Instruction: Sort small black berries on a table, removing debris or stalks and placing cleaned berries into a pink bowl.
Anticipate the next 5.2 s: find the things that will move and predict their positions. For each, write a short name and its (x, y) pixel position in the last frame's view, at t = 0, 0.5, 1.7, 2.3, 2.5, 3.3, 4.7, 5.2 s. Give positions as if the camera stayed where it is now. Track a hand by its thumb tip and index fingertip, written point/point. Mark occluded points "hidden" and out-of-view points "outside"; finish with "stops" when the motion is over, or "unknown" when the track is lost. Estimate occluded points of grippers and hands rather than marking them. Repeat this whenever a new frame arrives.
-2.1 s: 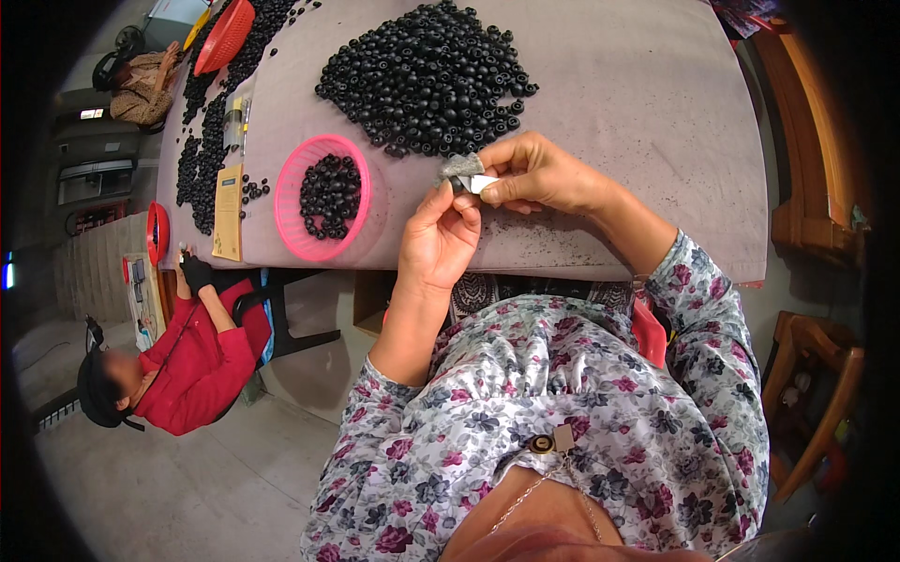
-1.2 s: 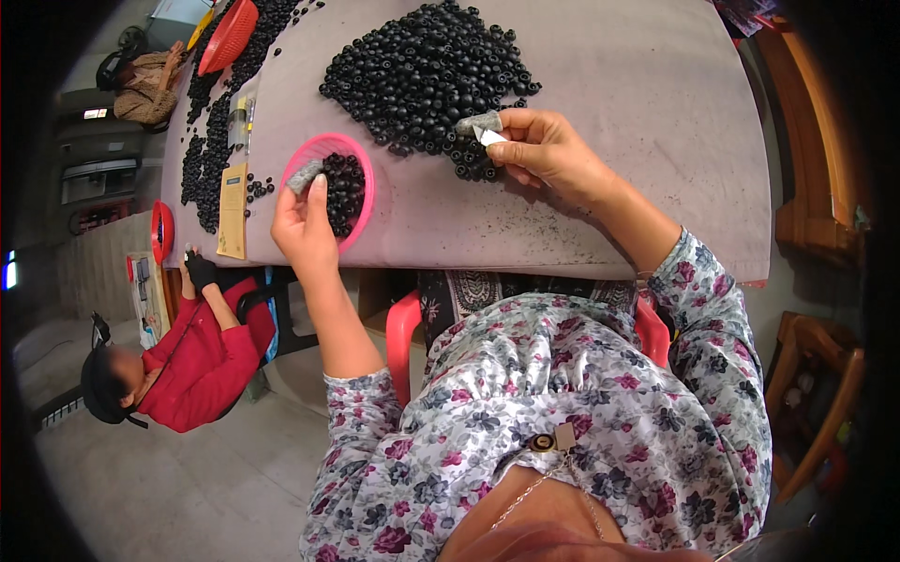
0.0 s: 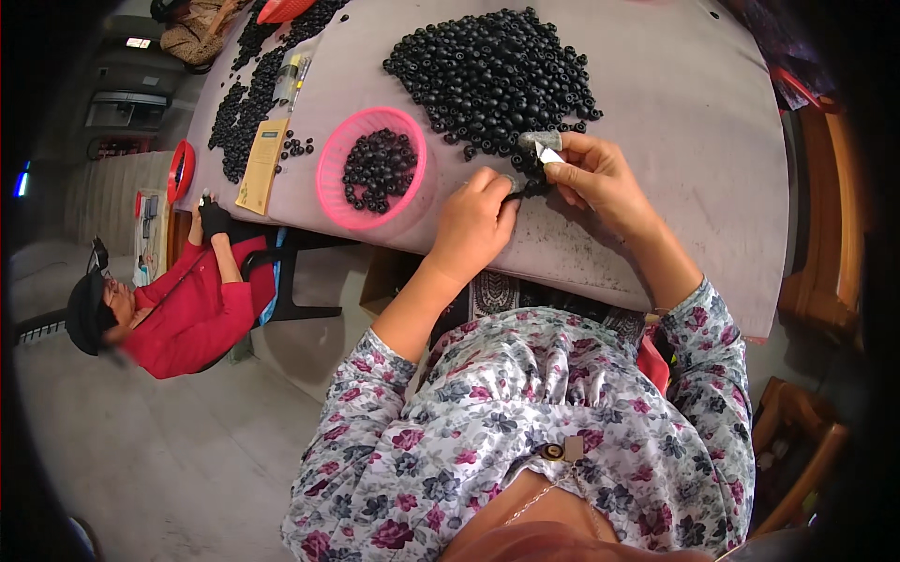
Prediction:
small blade with white handle: (548, 156) (529, 194) (530, 192) (530, 192) (530, 193) (531, 194) (560, 141) (554, 144)
left hand: (512, 202)/(508, 192) (491, 163)/(506, 164) (493, 171)/(512, 167) (492, 172)/(504, 172) (492, 173)/(505, 171) (494, 175)/(505, 172) (382, 157)/(370, 135) (480, 167)/(472, 157)
right hand: (547, 166)/(533, 152) (526, 206)/(509, 171) (528, 205)/(509, 180) (530, 206)/(510, 182) (529, 208)/(510, 183) (533, 210)/(512, 190) (559, 148)/(546, 144) (552, 153)/(538, 145)

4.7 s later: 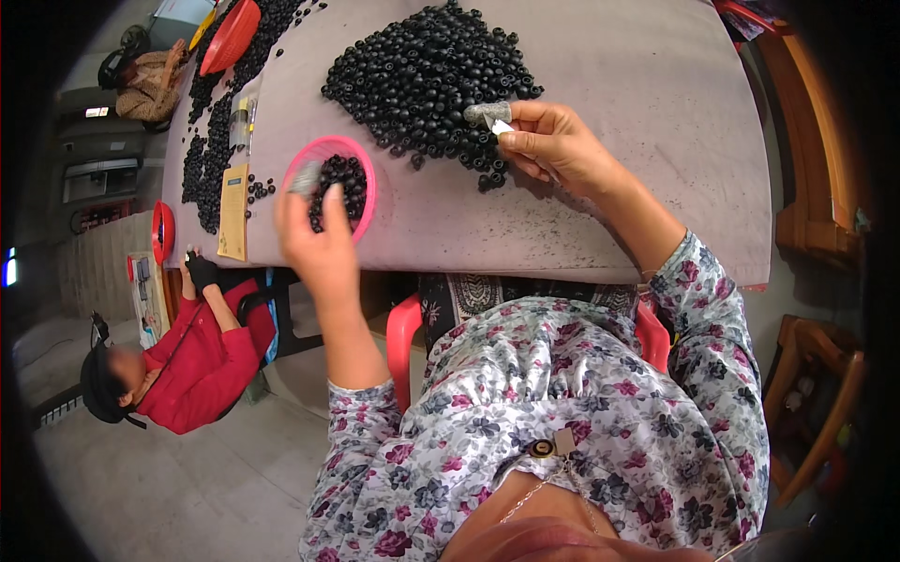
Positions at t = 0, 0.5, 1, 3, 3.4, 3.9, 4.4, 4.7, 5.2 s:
small blade with white handle: (501, 128) (494, 134) (490, 151) (486, 195) (483, 193) (485, 192) (486, 193) (484, 189) (492, 198)
left hand: (330, 187)/(313, 169) (432, 172)/(422, 165) (450, 187)/(452, 174) (442, 189)/(458, 185) (443, 188)/(462, 186) (441, 187)/(458, 188) (441, 187)/(458, 190) (447, 192)/(467, 189) (448, 192)/(466, 185)
right hand: (500, 137)/(488, 135) (494, 144)/(479, 138) (489, 164)/(475, 158) (489, 211)/(462, 190) (489, 210)/(464, 193) (489, 208)/(465, 195) (489, 208)/(467, 199) (488, 203)/(465, 196) (499, 214)/(467, 194)

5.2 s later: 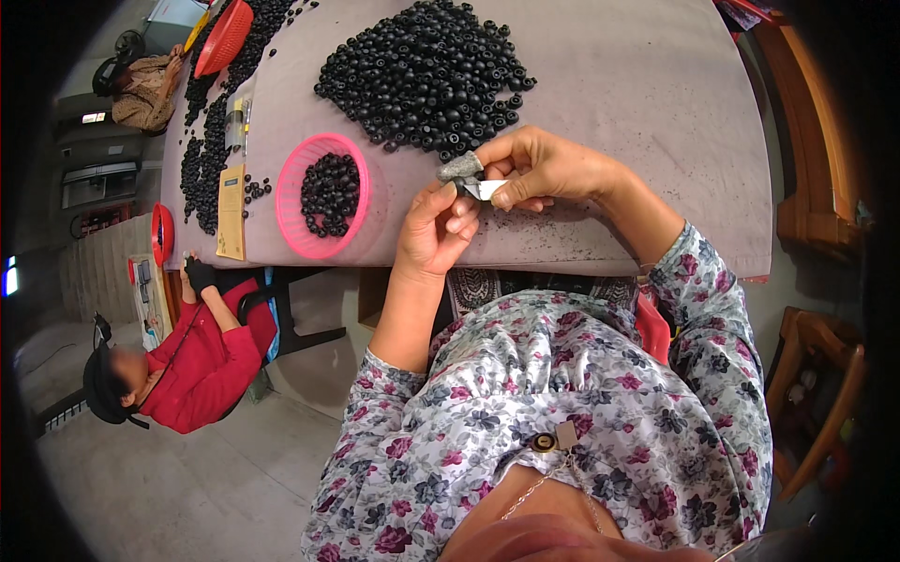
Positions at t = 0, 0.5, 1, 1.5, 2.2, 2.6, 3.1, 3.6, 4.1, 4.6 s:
small blade with white handle: (487, 190) (484, 188) (495, 112) (491, 119) (486, 129) (486, 134) (485, 134) (484, 136) (486, 138) (481, 170)
left hand: (443, 185)/(461, 177) (442, 185)/(461, 179) (330, 181)/(326, 191) (456, 156)/(436, 160) (450, 175)/(435, 165) (462, 175)/(445, 165) (458, 176)/(446, 170) (444, 187)/(433, 185) (450, 190)/(440, 188) (417, 151)/(429, 160)
right hand: (494, 206)/(462, 187) (491, 204)/(460, 187) (492, 122)/(480, 117) (490, 129)/(474, 121) (486, 145)/(467, 127) (485, 148)/(467, 130) (483, 148)/(478, 144) (482, 150)/(473, 142) (483, 150)/(466, 134) (482, 181)/(452, 147)

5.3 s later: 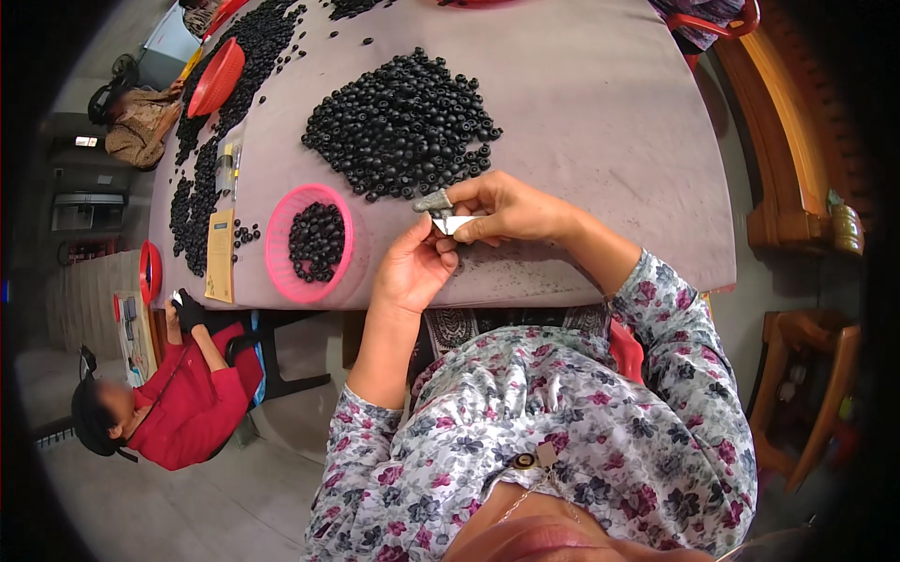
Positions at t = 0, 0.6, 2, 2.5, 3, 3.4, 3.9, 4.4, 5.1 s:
right hand: (456, 238)/(431, 219) (459, 240)/(434, 225) (458, 245)/(440, 236) stops

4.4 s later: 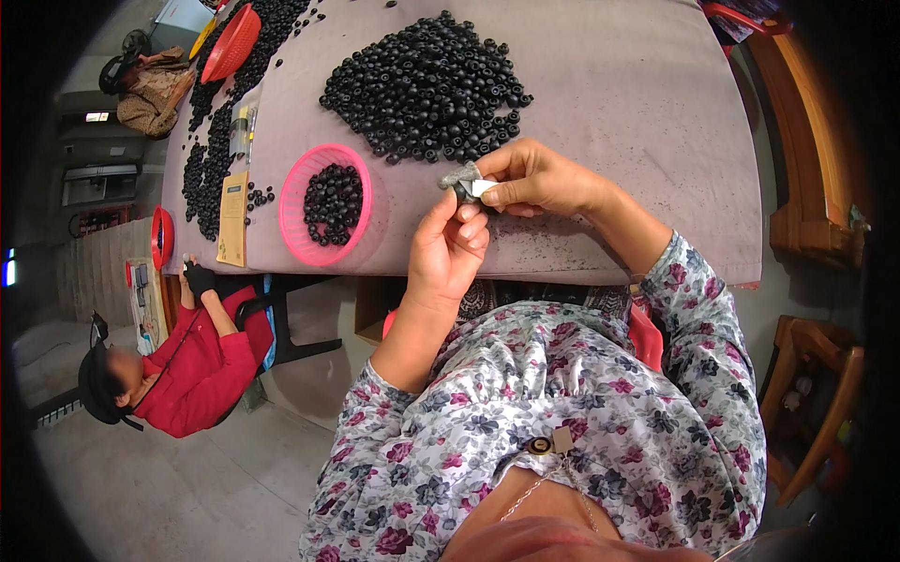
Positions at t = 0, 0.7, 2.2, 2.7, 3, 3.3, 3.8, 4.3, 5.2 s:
small blade with white handle: (481, 187) (483, 197) (482, 199) (485, 198) (484, 197) (485, 196) (485, 196) (484, 173) (488, 143)
left hand: (444, 190)/(466, 190) (438, 189)/(456, 199) (438, 196)/(461, 192) (436, 191)/(458, 193) (439, 191)/(461, 193) (439, 188)/(460, 195) (440, 188)/(461, 195) (396, 192)/(407, 191) (481, 179)/(466, 176)
right hand: (484, 201)/(461, 196) (484, 212)/(458, 198) (485, 210)/(461, 202) (488, 212)/(457, 197) (487, 212)/(458, 198) (488, 211)/(458, 197) (487, 213)/(456, 194) (486, 186)/(466, 180) (489, 154)/(465, 142)

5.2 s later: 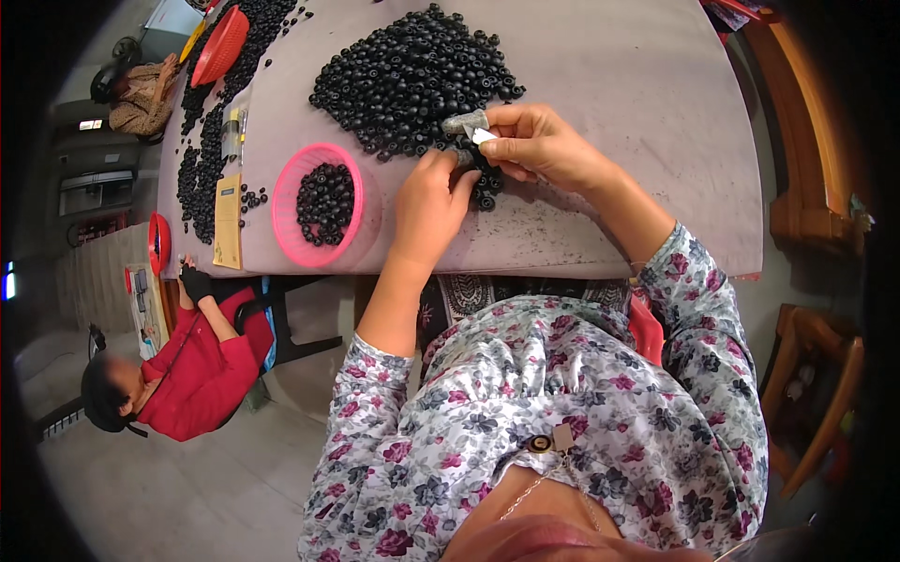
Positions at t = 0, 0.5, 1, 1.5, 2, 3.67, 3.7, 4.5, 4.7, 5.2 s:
small blade with white handle: (481, 136) (483, 134) (481, 140) (472, 180) stops
small black berry: hidden hidden (470, 162) (450, 165) (449, 171) (449, 178) stops
left hand: (475, 173)/(460, 170) (473, 173)/(460, 172) (454, 165)/(454, 167) (430, 161)/(447, 166) (430, 166)/(445, 172) (430, 171)/(446, 178) (431, 171)/(445, 179) (431, 170)/(449, 182) (430, 173)/(449, 180) (432, 178)/(453, 179)
right hand: (482, 147)/(457, 135) (483, 145)/(460, 133) (481, 153)/(458, 139) (469, 193)/(440, 157) (471, 195)/(444, 169) (476, 196)/(453, 185) stops

